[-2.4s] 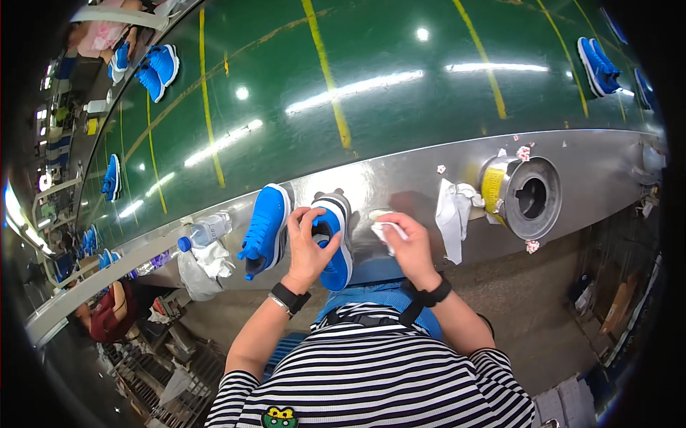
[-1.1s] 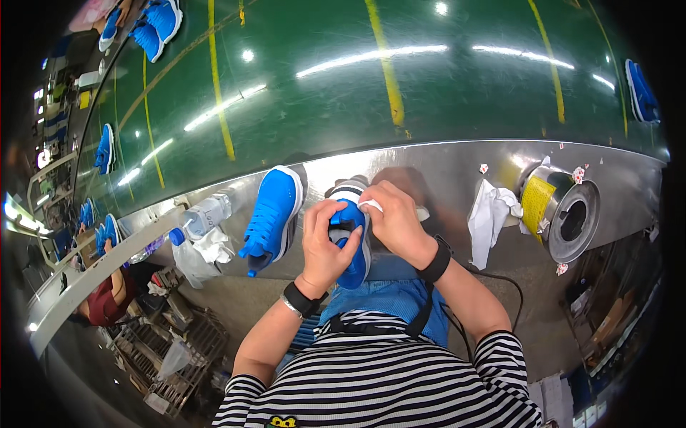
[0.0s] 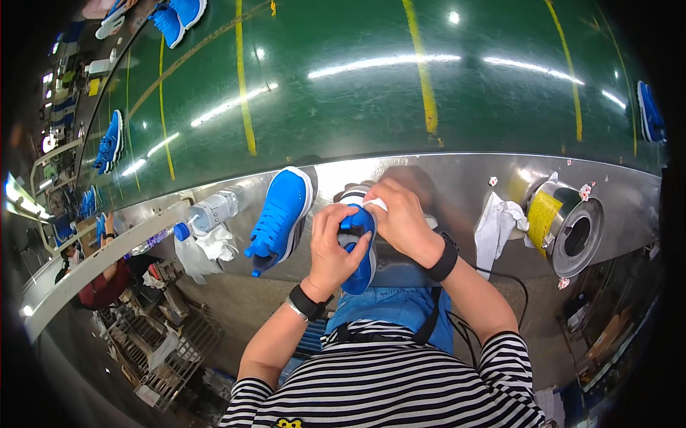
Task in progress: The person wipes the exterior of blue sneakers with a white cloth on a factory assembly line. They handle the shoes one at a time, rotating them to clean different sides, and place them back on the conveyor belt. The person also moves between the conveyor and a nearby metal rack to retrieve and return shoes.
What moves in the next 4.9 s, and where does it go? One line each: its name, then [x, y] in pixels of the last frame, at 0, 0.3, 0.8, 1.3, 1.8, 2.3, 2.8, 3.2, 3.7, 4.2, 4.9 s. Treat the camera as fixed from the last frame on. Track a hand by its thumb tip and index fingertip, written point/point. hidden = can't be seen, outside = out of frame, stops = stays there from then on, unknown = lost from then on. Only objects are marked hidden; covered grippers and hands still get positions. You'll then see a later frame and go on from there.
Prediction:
small white cloth: [376, 203] [383, 218] [381, 217] [385, 228] [395, 228] [378, 209] [382, 218] [374, 207] [377, 211] [377, 213] [375, 205]
right hand: [369, 205]/[370, 199] [378, 219]/[377, 215] [380, 218]/[371, 213] [383, 227]/[375, 222] [380, 227]/[379, 221] [374, 210]/[374, 206] [373, 216]/[372, 209] [368, 205]/[365, 200] [374, 213]/[367, 206] [376, 215]/[368, 208] [374, 210]/[372, 205]

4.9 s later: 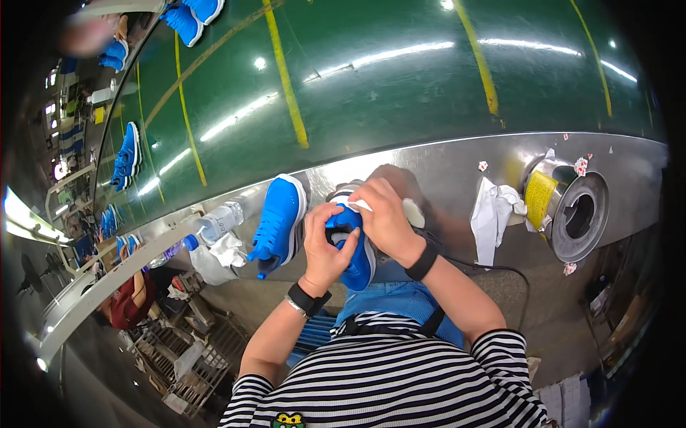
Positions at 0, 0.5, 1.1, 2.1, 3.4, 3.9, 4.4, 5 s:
blue sneaker with white sole: [352, 242] [354, 245] [355, 246] [353, 258] [333, 218] [367, 151] [502, 19] [502, 19]
blue sneaker with white sole: [279, 224] [279, 224] [279, 224] [279, 224] [308, 197] [314, 177] [453, 12] [453, 12]
small white cloth: [360, 203] [344, 200] [370, 216] [457, 222] stops
left hand: [354, 231]/[339, 209] [353, 231]/[339, 209] [352, 229]/[337, 207] [341, 203]/[349, 193] [305, 224]/[300, 203] [302, 225]/[310, 205] [354, 251]/[357, 242] [351, 244]/[357, 233]
right hand: [365, 207]/[361, 203] [352, 203]/[342, 198] [373, 217]/[366, 212] [423, 246]/[436, 232] [330, 269]/[314, 243] [349, 212]/[355, 178] [422, 56]/[433, 24] [381, 324]/[387, 320]

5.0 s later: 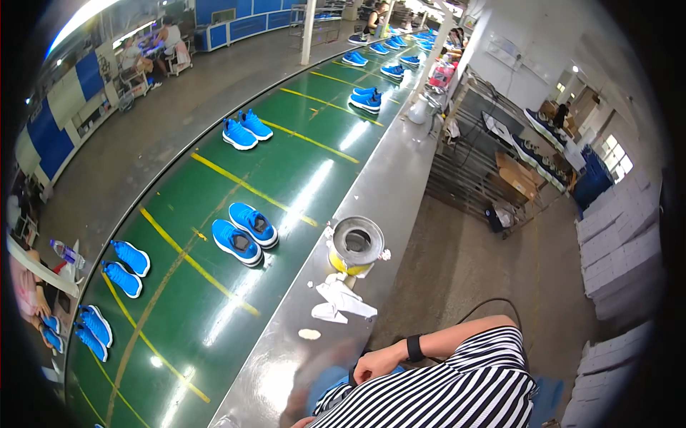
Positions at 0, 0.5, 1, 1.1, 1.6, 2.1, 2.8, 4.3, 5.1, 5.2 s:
blue sneaker with white sole: hidden hidden hidden hidden hidden outside outside outside [116, 417] [124, 418]
left hand: [309, 383]/[308, 379] [338, 383]/[336, 377] [353, 372]/[350, 367] [356, 372]/[352, 366] [350, 383]/[345, 378] [340, 398]/[336, 394] outside outside outside/[122, 420] outside/[124, 423]
right hand: [364, 388]/[366, 385] [396, 412]/[396, 407] [417, 411]/[410, 407] [419, 409]/[412, 405] [442, 388]/[434, 387] [442, 373]/[438, 371] [413, 406]/[409, 403] outside outside outside

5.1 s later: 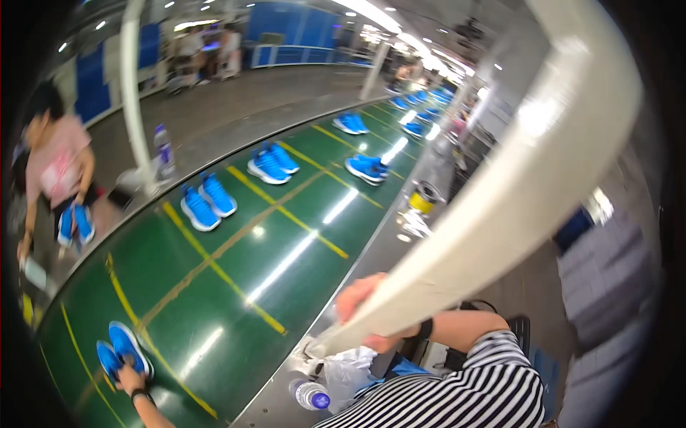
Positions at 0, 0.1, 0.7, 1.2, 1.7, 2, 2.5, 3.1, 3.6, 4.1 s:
blue sneaker with white sole: [111, 363] [128, 360] hidden hidden [462, 297] [425, 270] [401, 260] [385, 276] [400, 267] [411, 281]
blue sneaker with white sole: [131, 349] [148, 349] [270, 388] [420, 385] [449, 300] [419, 272] [393, 273] [398, 271] stops
left hand: [151, 375]/[132, 359] [158, 374]/[139, 361] outside [416, 415]/[388, 411] [443, 330]/[425, 323] [421, 305]/[408, 302] [400, 301]/[388, 295] [384, 311]/[361, 305] [401, 307]/[381, 296] [411, 317]/[383, 312]
right hand: [365, 343]/[354, 307] [354, 341]/[349, 313] [333, 357]/[339, 299] [564, 276]/[567, 274] [597, 279]/[600, 274] [513, 237]/[510, 230] [401, 290]/[395, 276] [407, 282]/[390, 272] [415, 275]/[399, 264] [407, 255]/[406, 253]

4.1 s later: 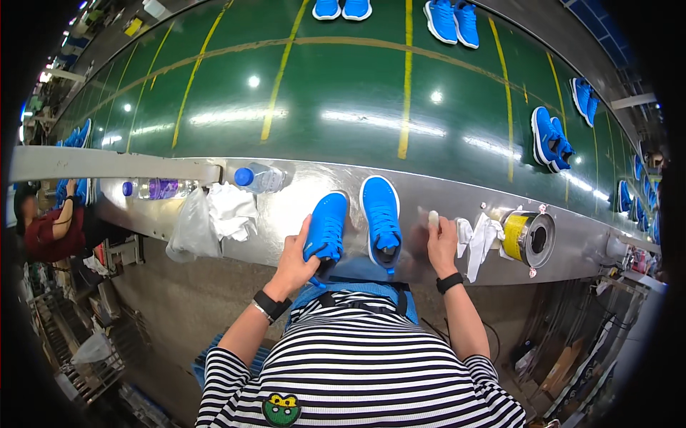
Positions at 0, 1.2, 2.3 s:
blue sneaker with white sole: [327, 230] [317, 254] [318, 255]
small off-white oval pad: [433, 220] [327, 211] [329, 226]
left hand: [315, 257]/[307, 217] [312, 277]/[308, 237] [313, 279]/[307, 239]
right hand: [429, 224]/[433, 222] [327, 222]/[337, 225] [328, 226]/[338, 231]

